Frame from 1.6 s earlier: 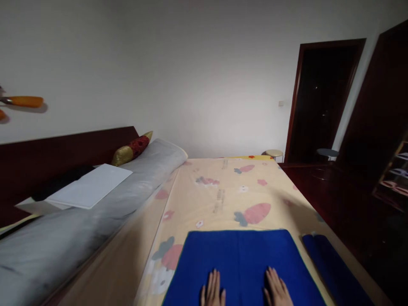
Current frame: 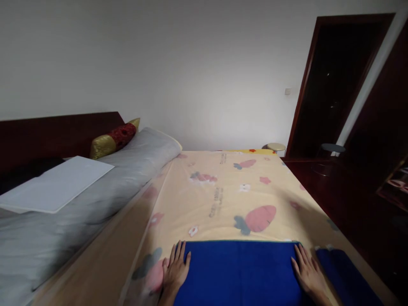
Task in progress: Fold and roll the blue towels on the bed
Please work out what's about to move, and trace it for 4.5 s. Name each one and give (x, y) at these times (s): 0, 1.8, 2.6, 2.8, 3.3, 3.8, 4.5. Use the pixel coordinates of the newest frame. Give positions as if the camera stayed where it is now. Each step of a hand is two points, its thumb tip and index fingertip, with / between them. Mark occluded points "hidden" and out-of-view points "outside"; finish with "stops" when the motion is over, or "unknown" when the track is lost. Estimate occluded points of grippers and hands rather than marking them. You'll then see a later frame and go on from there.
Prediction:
blue towel with green trim: (241, 275) (244, 287) (252, 295) outside (239, 299) (239, 245) outside
left hand: (187, 252)/(183, 241) (242, 249)/(240, 244) unknown
right hand: (294, 261)/(297, 246) outside (262, 295)/(258, 275) outside (328, 224)/(338, 243) (322, 242)/(323, 253) outside

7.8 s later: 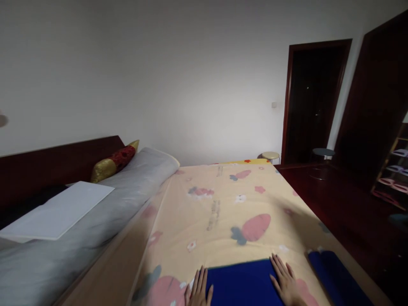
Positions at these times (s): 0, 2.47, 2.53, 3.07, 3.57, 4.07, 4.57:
blue towel with green trim: (242, 286) outside outside outside outside outside outside
right hand: (271, 273)/(271, 255) outside outside outside outside outside outside

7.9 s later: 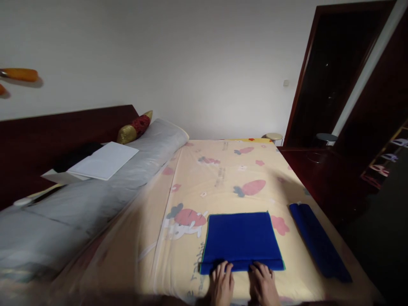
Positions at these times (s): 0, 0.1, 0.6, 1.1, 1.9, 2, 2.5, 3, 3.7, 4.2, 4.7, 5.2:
left hand: (227, 275)/(232, 266) (213, 276)/(218, 265) (200, 275)/(207, 264) (200, 269)/(203, 263) (215, 266)/(219, 265) (229, 268)/(234, 264) (215, 268)/(219, 261) (203, 270)/(202, 255) (208, 268)/(215, 261) (236, 263)/(241, 251) (230, 261)/(233, 246) (209, 260)/(208, 247)
right hand: (255, 283)/(251, 266) (269, 280)/(264, 265) (280, 268)/(276, 259) (281, 262)/(279, 254) (264, 268)/(259, 257) (249, 274)/(244, 262) (269, 268)/(266, 256) (280, 266)/(280, 252) (276, 258)/(274, 257) (248, 264)/(244, 252) (252, 262)/(249, 248) (275, 258)/(274, 244)

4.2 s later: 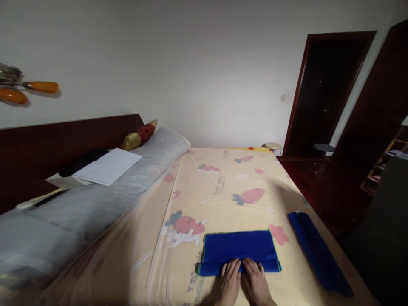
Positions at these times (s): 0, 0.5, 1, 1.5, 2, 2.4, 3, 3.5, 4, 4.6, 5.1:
left hand: (234, 273)/(239, 261) (228, 271)/(232, 255) (207, 269)/(206, 256) (206, 284)/(212, 266) (203, 270)/(210, 260) (235, 273)/(240, 258) (231, 268)/(234, 255) (204, 271)/(207, 258) (203, 245)/(206, 243) (228, 249)/(232, 238) (200, 258)/(202, 245)
right hand: (247, 274)/(243, 261) (250, 272)/(247, 258) (274, 269)/(273, 254) (273, 276)/(273, 264) (276, 264)/(274, 261) (243, 275)/(240, 258) (253, 269)/(252, 253) (271, 265)/(271, 254) (270, 240)/(270, 236) (248, 246)/(245, 236) (277, 251)/(274, 241)

